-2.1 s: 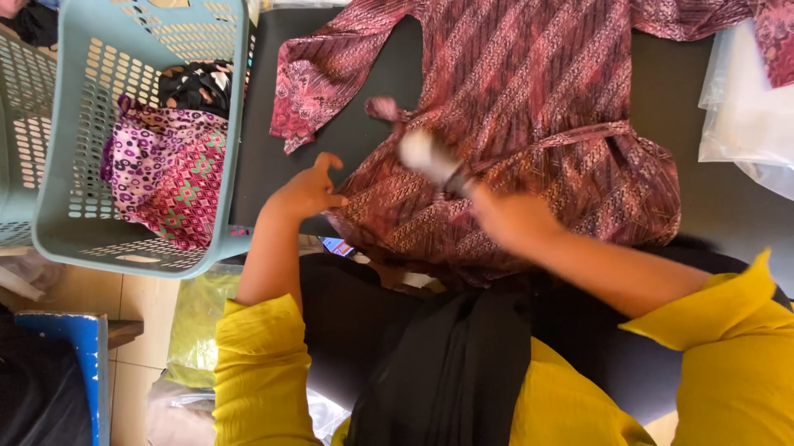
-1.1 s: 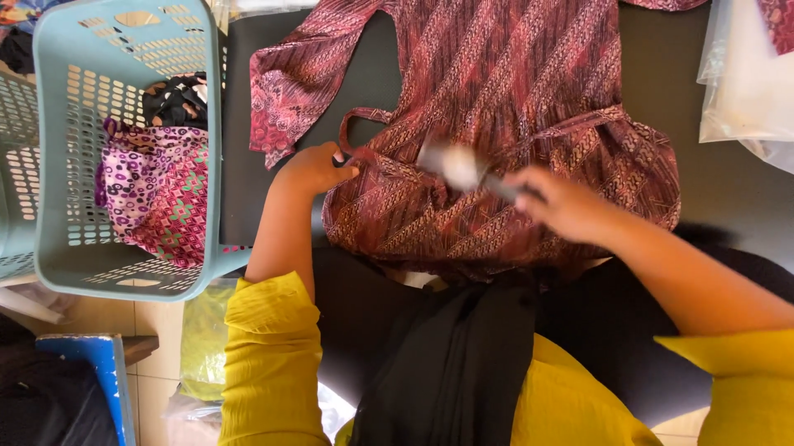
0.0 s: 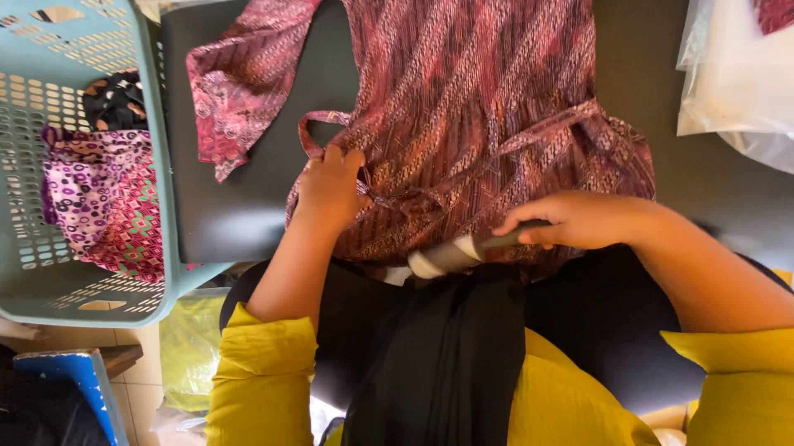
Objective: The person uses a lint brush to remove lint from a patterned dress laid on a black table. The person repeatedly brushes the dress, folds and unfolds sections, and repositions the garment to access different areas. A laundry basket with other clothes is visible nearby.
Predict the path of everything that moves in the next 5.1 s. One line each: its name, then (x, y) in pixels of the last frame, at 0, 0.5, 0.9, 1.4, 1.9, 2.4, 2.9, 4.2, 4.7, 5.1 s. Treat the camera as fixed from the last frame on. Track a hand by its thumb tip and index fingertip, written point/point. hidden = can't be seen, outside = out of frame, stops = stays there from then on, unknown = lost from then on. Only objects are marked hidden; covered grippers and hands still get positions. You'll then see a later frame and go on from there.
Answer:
lint roller with dark handle: (474, 248) (467, 182) (478, 177) (494, 209) (518, 211) (578, 215) (668, 189) (698, 143) (708, 203) (683, 161)
maroon patterned dress: (474, 116) (481, 152) (476, 150) (469, 139) (464, 137) (461, 140) (460, 136) (452, 129) (451, 121) (443, 124)
left hand: (366, 200)/(356, 168) (365, 199)/(352, 168) (365, 198)/(351, 166) (371, 190)/(350, 168) (371, 186)/(349, 166) (369, 182)/(347, 159) (367, 182)/(349, 160) (367, 168)/(345, 155) (368, 169)/(343, 156) (365, 173)/(338, 156)
right hand: (525, 234)/(507, 235) (543, 241)/(521, 239) (550, 201)/(528, 182) (543, 219)/(520, 210) (576, 208)/(546, 199) (600, 212)/(576, 208) (617, 203)/(585, 205) (668, 174)/(638, 155) (685, 193)/(655, 178) (680, 169)/(663, 146)

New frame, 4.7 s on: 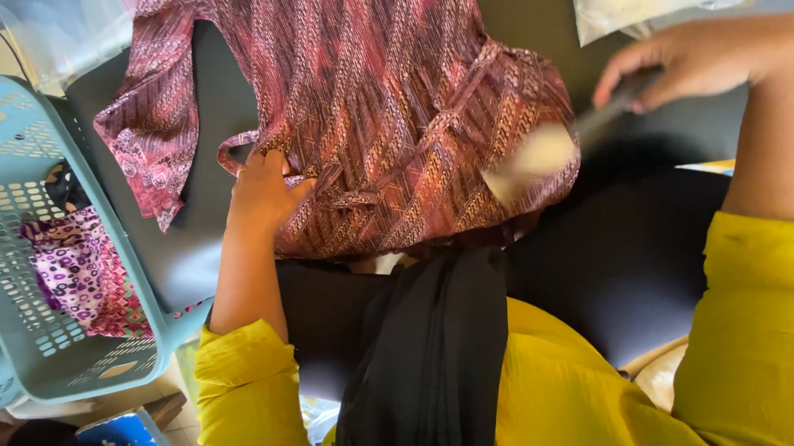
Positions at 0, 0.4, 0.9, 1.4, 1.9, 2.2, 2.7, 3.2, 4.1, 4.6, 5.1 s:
lint roller with dark handle: (566, 138) (521, 96) (482, 112) (535, 36) outside stops
maroon patterned dress: (380, 107) (371, 113) (363, 114) (363, 103) (359, 89) (357, 90) (358, 105) (362, 103) (356, 120) (365, 68) (381, 26)
left hand: (312, 180)/(285, 175) (309, 185)/(279, 177) (305, 189)/(275, 179) (267, 210)/(255, 186) (275, 256)/(252, 267) (231, 243)/(240, 236) (206, 239)/(168, 209) (182, 228)/(182, 214) (106, 265)/(66, 253) outside outside
right hand: (635, 106)/(602, 100) (617, 85)/(593, 65) (596, 96)/(576, 76) unknown

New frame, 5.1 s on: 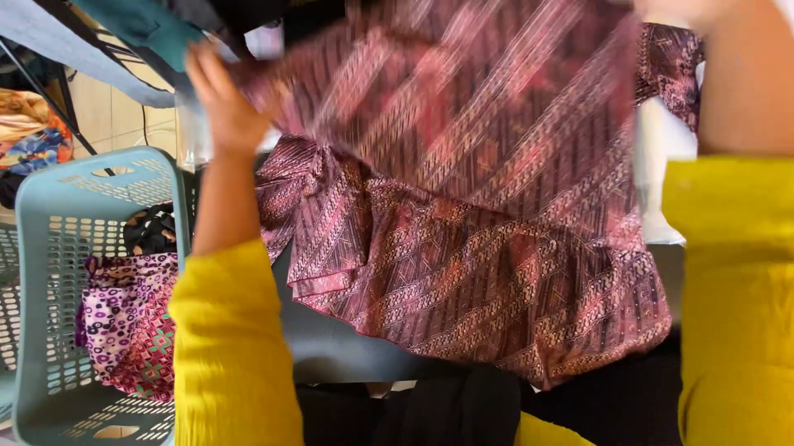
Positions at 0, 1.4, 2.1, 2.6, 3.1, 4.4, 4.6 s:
lint roller with dark handle: (687, 238) (687, 238) (687, 238) (687, 238) (688, 150) (280, 87) (308, 208)
maroon patterned dress: (471, 192) (433, 167) (434, 182) (441, 173) (446, 182) (446, 170) (456, 173)
left hand: (282, 89)/(217, 45) (225, 281)/(223, 281) (280, 285)/(247, 268) (185, 292)/(178, 295) (275, 254)/(262, 234) (335, 285)/(281, 229) (334, 288)/(281, 232)
right hand: (594, 7)/outside (608, 244)/(635, 230) (699, 228)/(700, 199) (712, 146)/(742, 114) (718, 109)/(728, 104) (364, 120)/(361, 105) (370, 175)/(362, 177)

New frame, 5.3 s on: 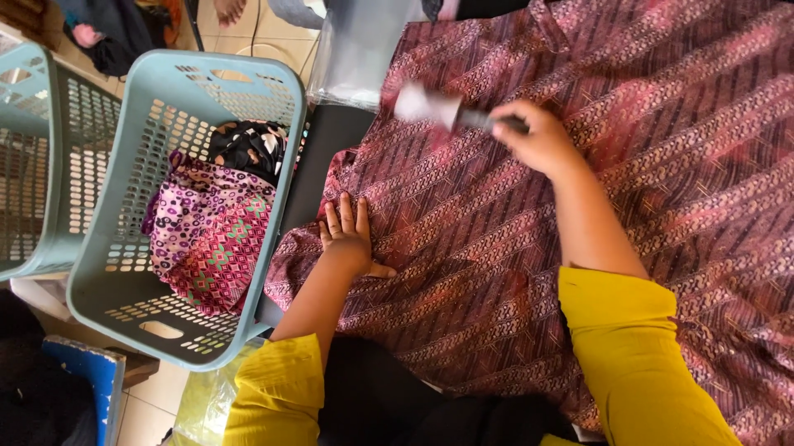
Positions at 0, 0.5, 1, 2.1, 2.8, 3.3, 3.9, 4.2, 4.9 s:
lint roller with dark handle: (457, 114) (470, 107) (580, 80) (587, 61) (538, 168) (582, 181) (601, 199) (673, 83) (561, 151)
maroon patterned dress: (571, 211) (567, 215) (564, 215) (559, 220) (557, 223) (561, 225) (553, 227) (551, 222) (547, 220)
left hand: (395, 278)/(358, 201) (420, 254)/(386, 182) (415, 253)/(384, 182) (409, 254)/(380, 183) (407, 256)/(379, 183) (409, 253)/(382, 181) (397, 251)/(369, 179) stops
right hand: (494, 135)/(493, 122) (508, 129)/(505, 118) (607, 107)/(609, 99) (603, 102)/(604, 93) (587, 128)/(583, 130) (642, 154)/(633, 154) (652, 150)/(654, 150) (691, 112)/(694, 108) (604, 149)/(609, 142)

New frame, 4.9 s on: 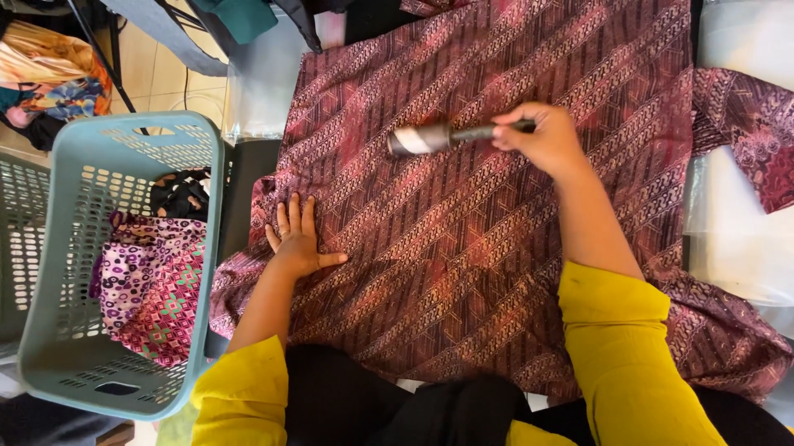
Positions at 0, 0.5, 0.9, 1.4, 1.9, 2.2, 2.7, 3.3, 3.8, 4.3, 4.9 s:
lint roller with dark handle: (452, 135) (617, 59) (597, 70) (588, 70) (612, 61) (489, 118) (471, 176) (504, 194) (494, 172) (473, 184) (539, 193)
maroon patterned dress: (481, 204) (478, 203) (465, 197) (464, 199) (463, 198) (467, 202) (470, 206) (457, 211) (463, 207) (459, 197) (456, 214)
left hand: (348, 261)/(308, 198) (345, 252)/(308, 191) (345, 242)/(306, 187) (342, 241)/(305, 185) (343, 245)/(305, 188) (358, 233)/(317, 182) (373, 227)/(345, 185) (379, 249)/(355, 206) (385, 277)/(368, 234) (387, 280)/(361, 237) (370, 264)/(350, 244)
right hand: (502, 129)/(504, 121) (591, 100)/(626, 86) (584, 117)/(598, 117) (575, 122)/(590, 115) (587, 117)/(604, 95) (513, 162)/(522, 154) (518, 220)/(522, 207) (534, 250)/(531, 235) (519, 228)/(523, 218) (499, 236)/(502, 222) (515, 249)/(533, 273)

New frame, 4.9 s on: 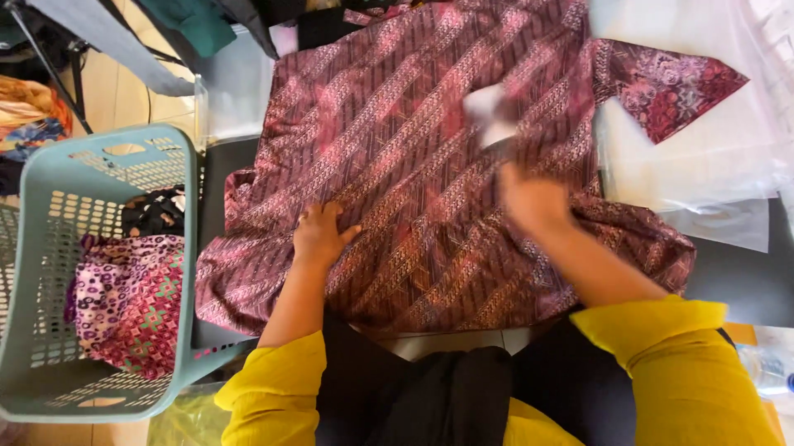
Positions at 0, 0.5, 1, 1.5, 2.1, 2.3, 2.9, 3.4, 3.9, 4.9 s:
lint roller with dark handle: (499, 136) (475, 163) (492, 164) (474, 184) (554, 162) (411, 217) (410, 225) (382, 237) (328, 251) (246, 263)
maroon patterned dress: (432, 176) (431, 183) (431, 186) (425, 190) (417, 191) (414, 191) (424, 200) (433, 199) (427, 195) (409, 195)
right hand: (486, 188)/(505, 211) (470, 208)/(494, 233) (501, 219)/(507, 207) (476, 234)/(482, 225) (515, 207)/(529, 195) (443, 258)/(442, 242) (439, 259)/(443, 252) (432, 271)/(420, 253) (379, 265)/(374, 245) (296, 283)/(286, 273)

